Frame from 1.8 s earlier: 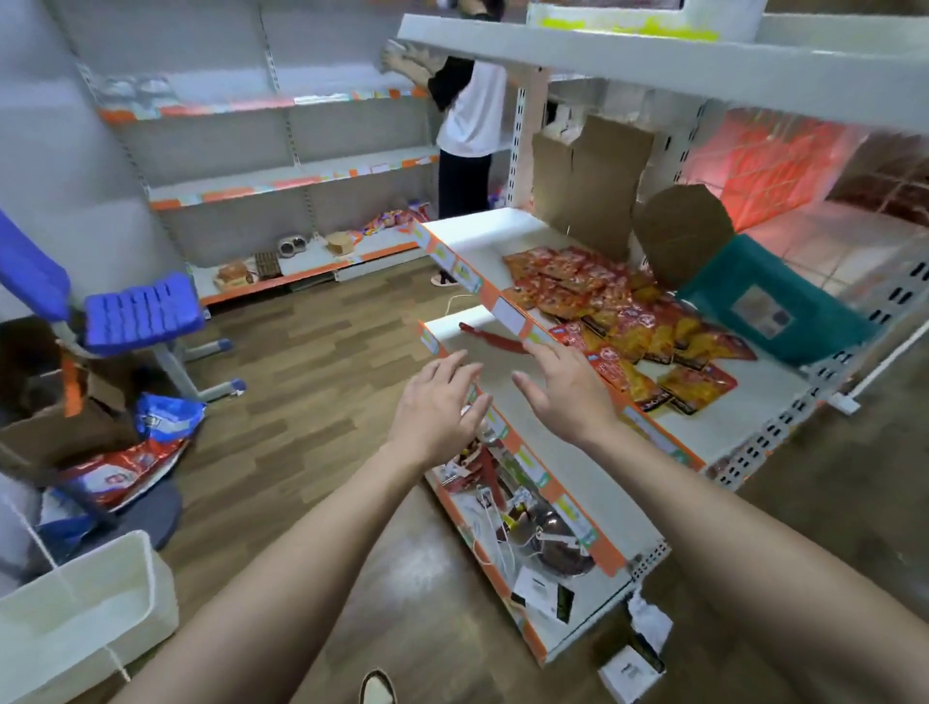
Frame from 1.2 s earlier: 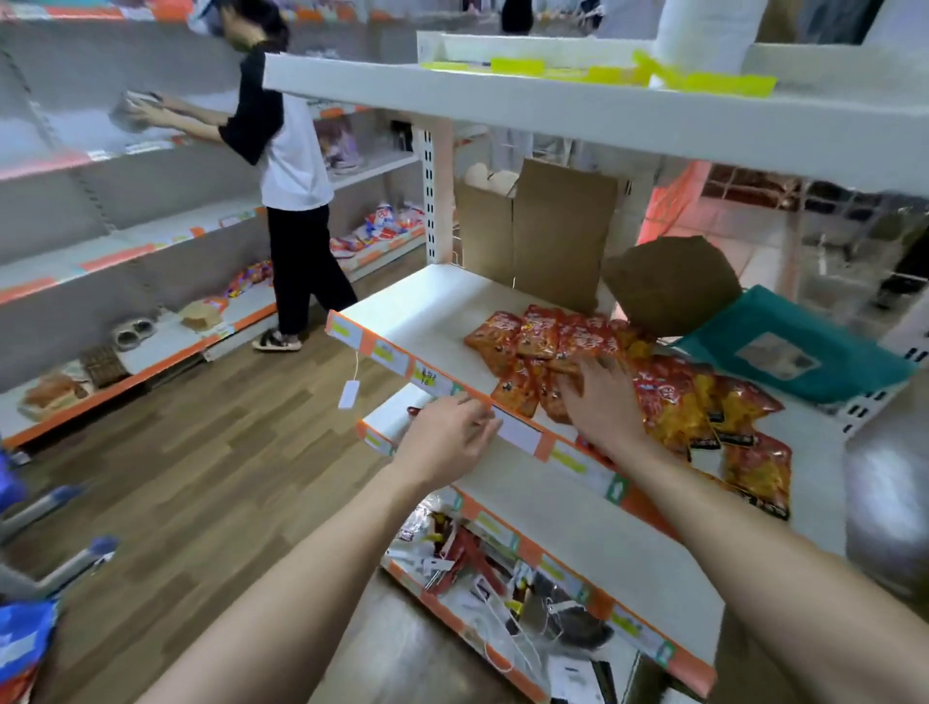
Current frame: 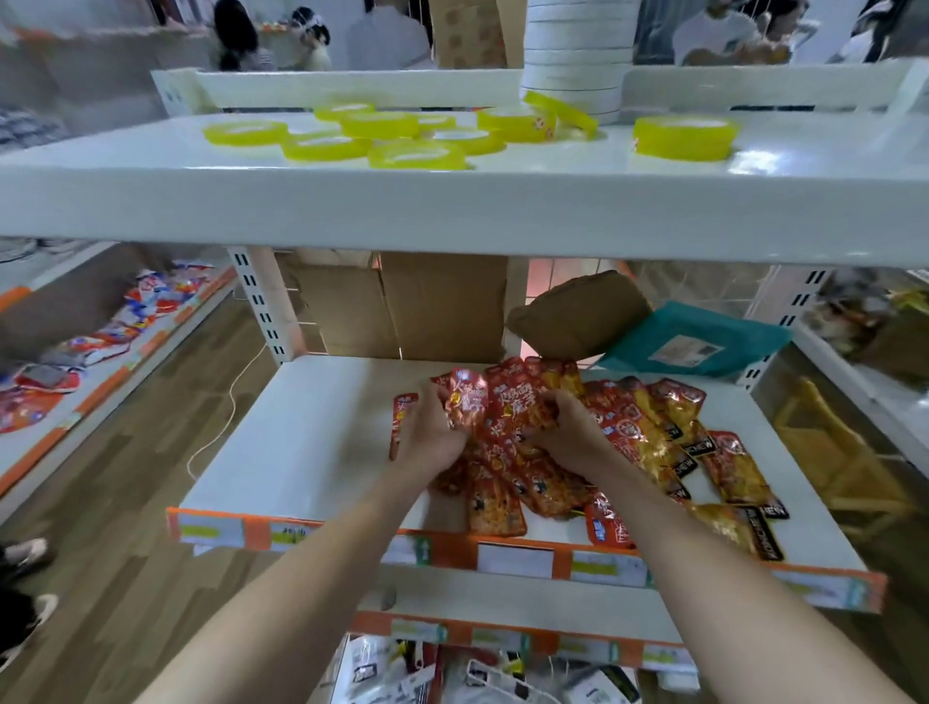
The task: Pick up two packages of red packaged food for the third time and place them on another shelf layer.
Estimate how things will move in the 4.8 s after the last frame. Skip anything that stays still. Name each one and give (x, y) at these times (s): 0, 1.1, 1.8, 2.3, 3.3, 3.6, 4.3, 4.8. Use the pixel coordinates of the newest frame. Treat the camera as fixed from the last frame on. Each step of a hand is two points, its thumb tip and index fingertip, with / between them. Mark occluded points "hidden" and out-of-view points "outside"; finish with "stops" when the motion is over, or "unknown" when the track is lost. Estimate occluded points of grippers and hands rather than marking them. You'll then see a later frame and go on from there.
red snack packet: (462, 401) (492, 443) outside outside outside hidden hidden hidden
red snack packet: (531, 402) (604, 457) outside outside hidden hidden hidden hidden
left hand: (472, 423)/(449, 399) (499, 462)/(484, 424) outside outside outside outside unknown
right hand: (525, 428)/(544, 393) (598, 464)/(616, 427) outside outside unknown

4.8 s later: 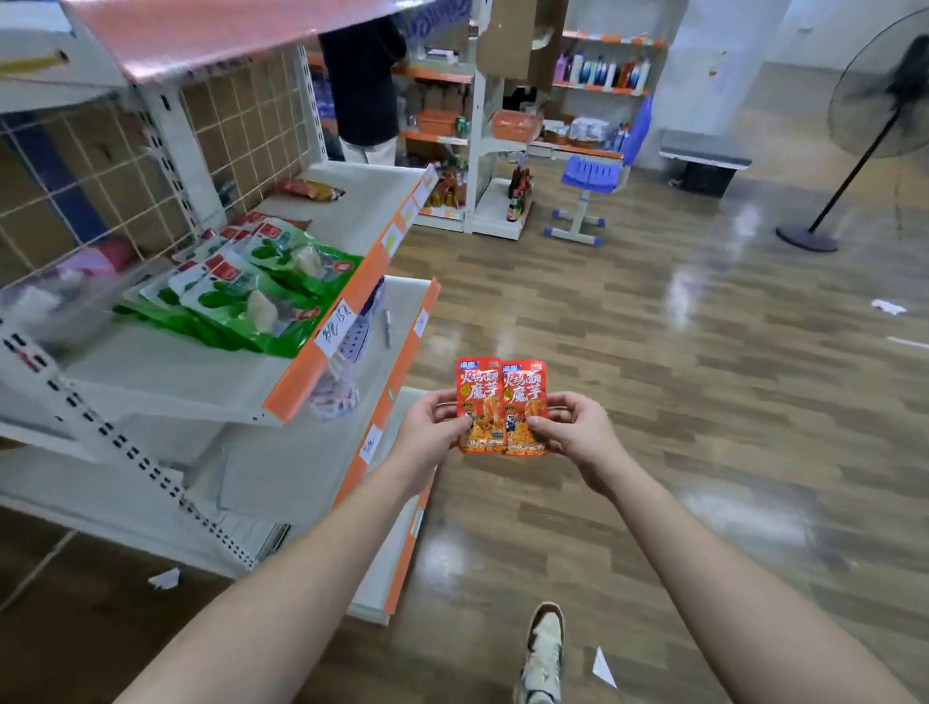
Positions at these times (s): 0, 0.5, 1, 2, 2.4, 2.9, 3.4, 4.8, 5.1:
red snack packet: (480, 405) (483, 279) (409, 197) (300, 193) (295, 214) (293, 224) (293, 220) (282, 218) (282, 218)
red snack packet: (525, 408) (518, 276) (438, 194) (313, 190) (316, 191) (314, 193) (314, 193) (305, 219) (305, 219)
left hand: (468, 421)/(463, 400) (478, 293)/(470, 281) (411, 213)/(397, 197) (311, 201)/(277, 169) (306, 218)/(263, 188) (306, 229)/(263, 208) (298, 215)/(257, 200) (325, 227)/(310, 232) (324, 230)/(311, 235)
right hand: (528, 424)/(536, 407) (526, 285)/(529, 271) (445, 202)/(444, 193) (316, 199)/(304, 192) (318, 199)/(307, 190) (317, 200)/(309, 193) (317, 200)/(307, 193) (310, 233)/(286, 215) (309, 233)/(287, 215)

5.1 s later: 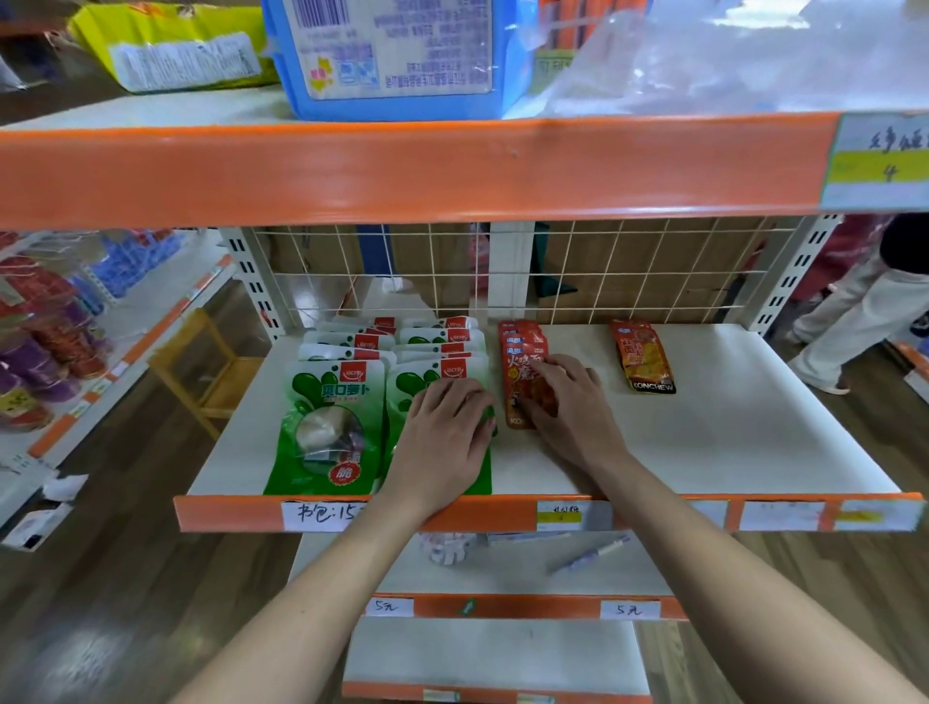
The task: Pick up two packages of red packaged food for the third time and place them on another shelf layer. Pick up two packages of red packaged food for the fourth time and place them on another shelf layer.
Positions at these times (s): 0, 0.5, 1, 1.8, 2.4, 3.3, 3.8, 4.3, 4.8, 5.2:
red snack packet: (527, 383) (531, 387) (532, 407) hidden hidden hidden hidden hidden hidden hidden
left hand: (488, 417)/(483, 406) (473, 413)/(471, 399) (313, 465)/(289, 425) outside outside outside outside outside outside outside
right hand: (525, 398)/(536, 360) (526, 386)/(541, 360) (349, 447)/(344, 389) outside outside outside outside outside outside outside

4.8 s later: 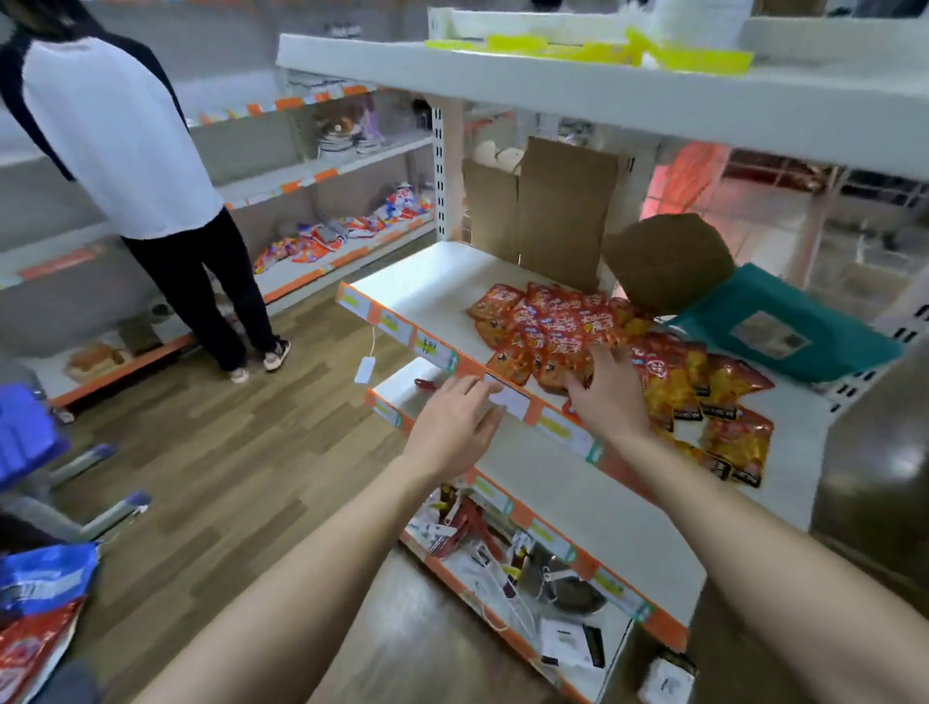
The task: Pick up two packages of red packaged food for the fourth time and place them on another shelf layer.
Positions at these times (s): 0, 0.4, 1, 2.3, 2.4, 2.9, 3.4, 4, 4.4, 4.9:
red snack packet: hidden hidden (532, 336) (553, 336) (554, 341) (650, 392) outside hidden hidden hidden
red snack packet: hidden hidden (585, 336) (591, 341) (594, 347) (693, 435) outside hidden hidden hidden
left hand: (497, 407)/(493, 392) (523, 356)/(522, 348) (547, 359)/(522, 328) (543, 344)/(548, 324) (541, 350)/(549, 327) (627, 405)/(640, 376) outside unknown
right hand: (566, 373)/(587, 353) (548, 359)/(600, 331) (591, 353)/(592, 353) (575, 339)/(595, 334) (577, 344)/(601, 338) (669, 454)/(698, 444) outside unknown

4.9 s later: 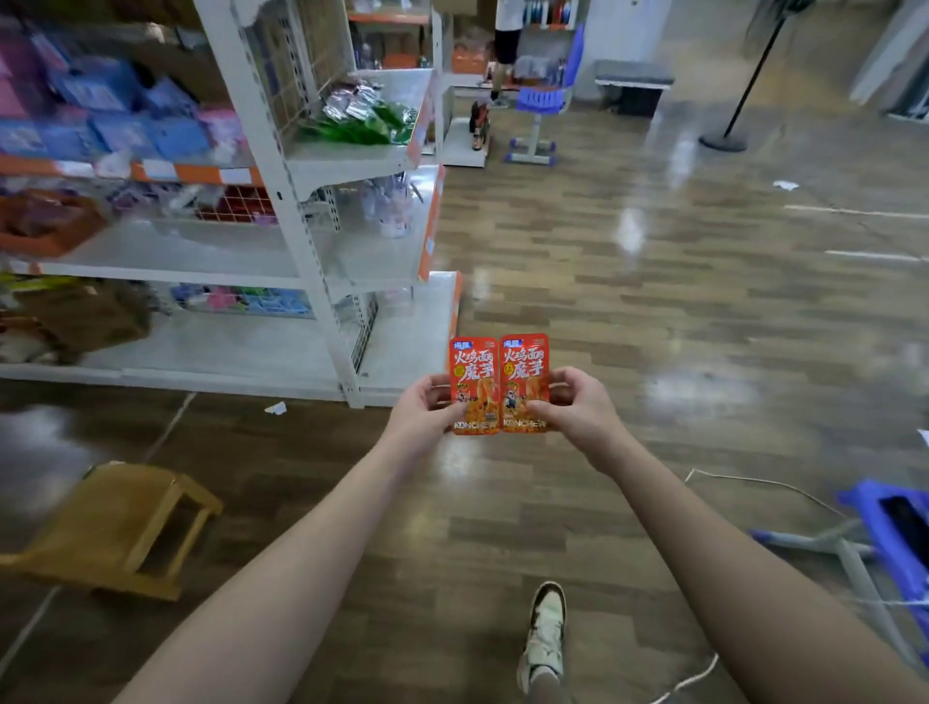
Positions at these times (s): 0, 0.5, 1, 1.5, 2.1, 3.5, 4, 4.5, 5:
red snack packet: (473, 386) (532, 269) (519, 195) (494, 146) (458, 95) (384, 87) (384, 90) (391, 80) hidden
red snack packet: (524, 383) (568, 271) (549, 198) (515, 150) (471, 91) (388, 68) (386, 72) (385, 69) (395, 81)
left hand: (467, 406)/(460, 383) (529, 287)/(518, 272) (516, 206)/(509, 196) (493, 159)/(488, 149) (460, 108)/(449, 98) (386, 89)/(362, 77) (387, 95)/(367, 84) (405, 90)/(395, 98) (404, 90)/(394, 97)
right hand: (528, 406)/(536, 385) (576, 282)/(580, 268) (555, 203)/(557, 193) (522, 156)/(523, 147) (476, 104)/(473, 93) (385, 81)/(380, 74) (383, 82)/(374, 79) (383, 78)/(373, 76) (391, 92)/(379, 89)

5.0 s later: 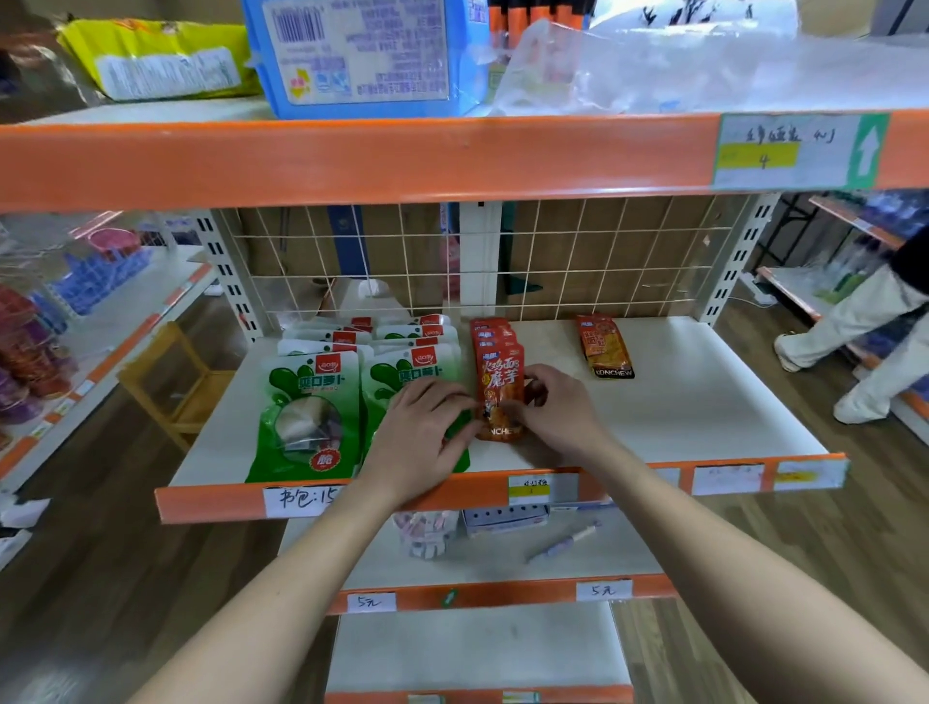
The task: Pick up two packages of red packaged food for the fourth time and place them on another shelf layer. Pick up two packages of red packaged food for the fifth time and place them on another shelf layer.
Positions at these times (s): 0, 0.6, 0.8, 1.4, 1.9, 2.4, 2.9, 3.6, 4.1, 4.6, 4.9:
red snack packet: (502, 393) (503, 399) (504, 399) (509, 405) (484, 418) hidden hidden hidden hidden hidden hidden
left hand: (476, 421)/(470, 409) (472, 416)/(465, 404) (472, 415)/(465, 405) (443, 418)/(434, 405) (204, 460)/(192, 425) outside outside outside outside outside outside
right hand: (500, 400)/(513, 377) (496, 408)/(511, 372) (497, 410)/(511, 371) (511, 386)/(527, 358) (247, 436)/(257, 389) outside outside outside outside outside outside

